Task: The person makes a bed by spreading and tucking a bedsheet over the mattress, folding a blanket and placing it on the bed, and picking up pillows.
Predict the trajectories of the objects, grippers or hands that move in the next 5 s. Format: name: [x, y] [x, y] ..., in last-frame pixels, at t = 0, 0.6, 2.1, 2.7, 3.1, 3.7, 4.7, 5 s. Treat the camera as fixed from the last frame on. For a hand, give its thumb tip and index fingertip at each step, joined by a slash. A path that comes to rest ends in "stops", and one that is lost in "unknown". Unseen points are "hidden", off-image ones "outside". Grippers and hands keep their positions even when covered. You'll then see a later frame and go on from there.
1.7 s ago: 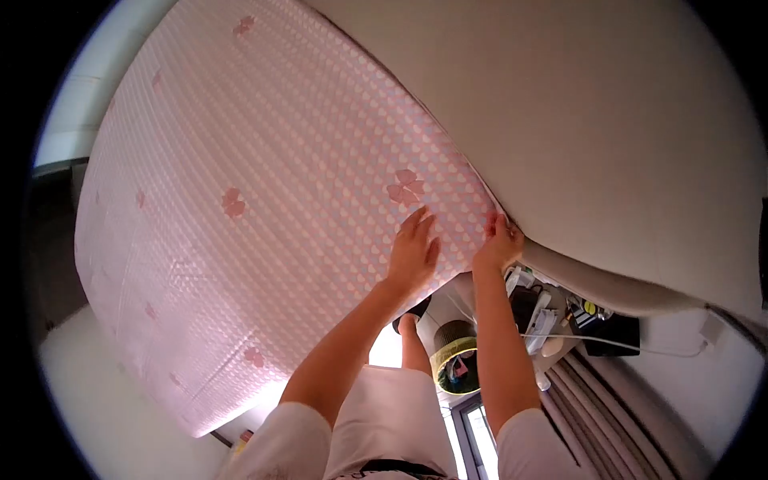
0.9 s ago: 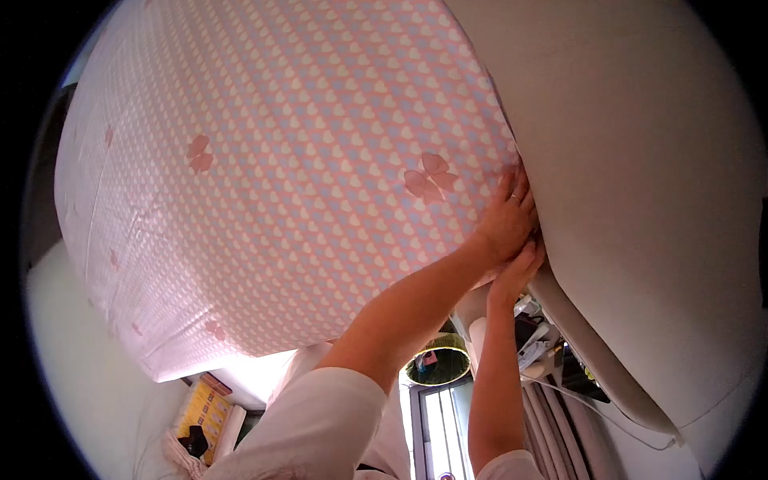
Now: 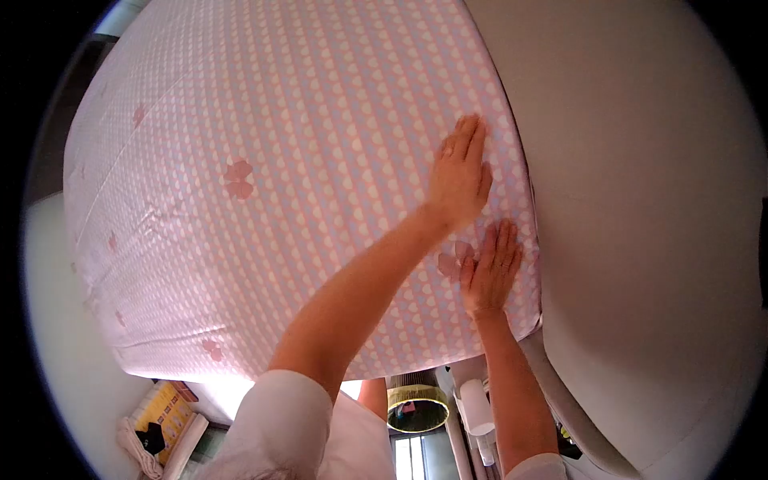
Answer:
pink heart-patterned bedsheet: [270, 180] [276, 167] [288, 185] [305, 185] [296, 192] [294, 207] [297, 215] [288, 210]
left hand: [485, 167]/[485, 127] [505, 115]/[491, 93] [505, 106]/[510, 100] [526, 135]/[517, 95] [525, 157]/[522, 125] [526, 223]/[531, 199] [534, 268]/[536, 258] [524, 274]/[527, 266]
right hand: [475, 255]/[498, 226] [470, 254]/[489, 224] [468, 254]/[488, 224] [466, 253]/[486, 223] [467, 253]/[486, 223] [471, 269]/[492, 242] [518, 297]/[535, 292] [523, 312]/[535, 305]

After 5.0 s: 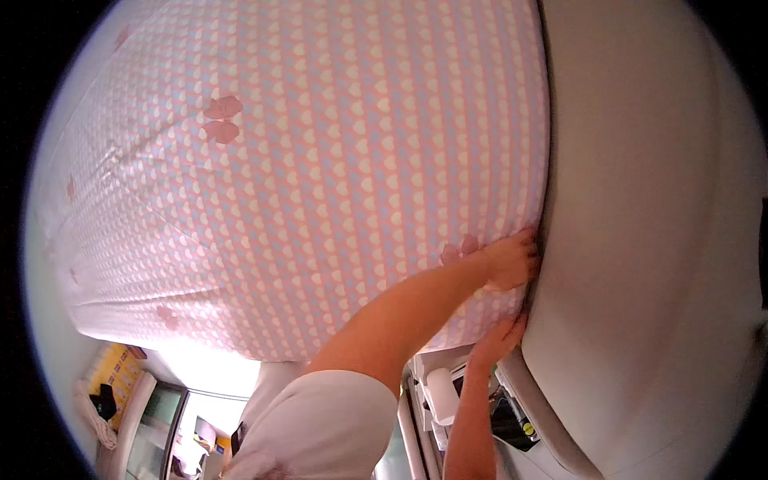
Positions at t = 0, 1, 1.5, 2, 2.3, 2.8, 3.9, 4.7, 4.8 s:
pink heart-patterned bedsheet: [270, 162] [286, 183] [285, 181] [263, 141] [239, 82] [225, 38] outside [176, 23] [174, 23]
left hand: [518, 275]/[520, 267] [504, 321]/[509, 312] [507, 317]/[507, 309] [500, 313]/[511, 299] [309, 83]/[298, 43] [249, 1]/outside [249, 6]/outside [254, 10]/outside [254, 9]/outside
right hand: [508, 311]/[517, 305] [501, 318]/[511, 315] [531, 321]/[509, 308] [508, 309]/[515, 297] [388, 183]/[398, 138] [500, 37]/[534, 27] outside outside outside

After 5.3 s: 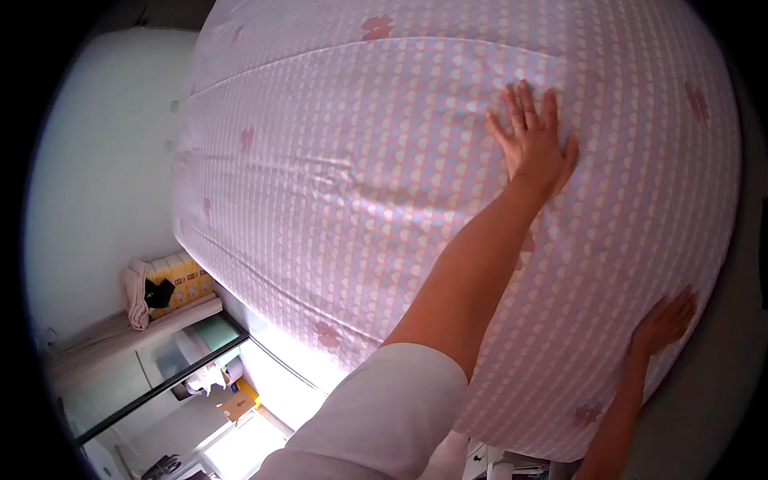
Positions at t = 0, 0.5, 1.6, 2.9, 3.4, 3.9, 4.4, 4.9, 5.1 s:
pink heart-patterned bedsheet: [438, 168] [401, 224] [492, 293] [452, 279] [402, 272] [324, 245] [211, 284] [236, 235] [195, 274]
left hand: [571, 137]/[546, 93] [339, 281]/[314, 264] [390, 322]/[365, 299] [386, 317]/[360, 297] [384, 319]/[358, 295] [333, 339]/[321, 314] [288, 370]/[287, 366] [373, 466]/[380, 471] [347, 453]/[358, 457]
right hand: [669, 295]/[691, 285] [672, 294]/[693, 286] [611, 416]/[634, 413] [588, 441]/[591, 441] [445, 401]/[456, 385] [409, 324]/[436, 312] [247, 327]/[236, 314] [259, 265]/[254, 248] [232, 314]/[223, 305]

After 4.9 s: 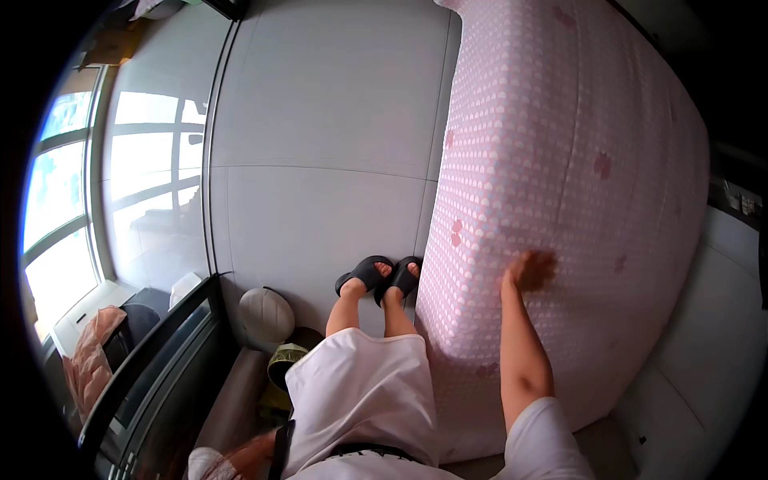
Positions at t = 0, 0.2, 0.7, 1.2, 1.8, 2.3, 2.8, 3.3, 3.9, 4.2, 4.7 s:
pink heart-patterned bedsheet: [570, 222] [589, 211] [589, 160] [562, 28] [589, 53] [600, 0] outside outside outside outside outside
left hand: [294, 409]/[291, 413] [302, 398]/[303, 403] [299, 309]/[312, 317] [284, 117]/[288, 126] [318, 76]/[310, 90] outside outside outside outside outside outside
right hand: [530, 249]/[551, 251] [458, 181]/[473, 153] [556, 213]/[574, 218] [472, 8]/outside [556, 41]/[579, 51] outside outside stops

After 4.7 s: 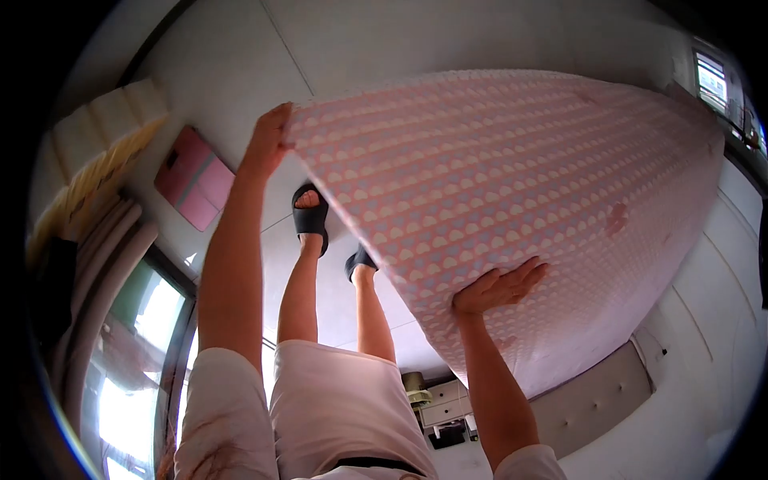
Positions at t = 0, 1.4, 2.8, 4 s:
pink heart-patterned bedsheet: [546, 222] [591, 264] [579, 326] [631, 273]
left hand: [291, 106]/[299, 112] [382, 245]/[380, 233] [534, 260]/[536, 229] [169, 112]/[168, 98]

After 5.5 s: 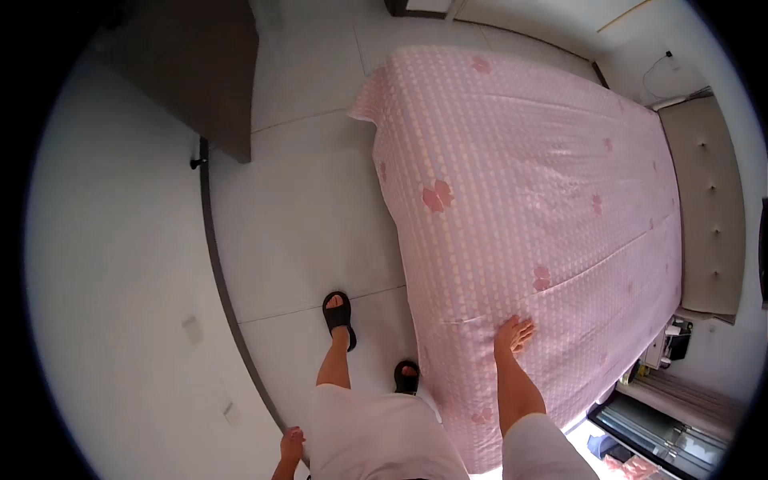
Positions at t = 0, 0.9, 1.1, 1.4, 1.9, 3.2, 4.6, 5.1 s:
pink heart-patterned bedsheet: [540, 222] [548, 188] [558, 145] [558, 124] [540, 108] [536, 78] [583, 156] [588, 156]
left hand: [301, 434]/[300, 431] [440, 137]/[444, 113] [437, 67]/[429, 49] [436, 61]/[426, 47] [435, 62]/[420, 52] [422, 59]/[417, 63] [513, 70]/[506, 61] [510, 69]/[503, 61]
right hand: [510, 314]/[527, 315] [546, 261]/[558, 276] [548, 201]/[562, 210] [488, 70]/[506, 69] [551, 160]/[565, 169] [502, 71]/[519, 82] [544, 191]/[559, 201] [580, 120]/[591, 127]

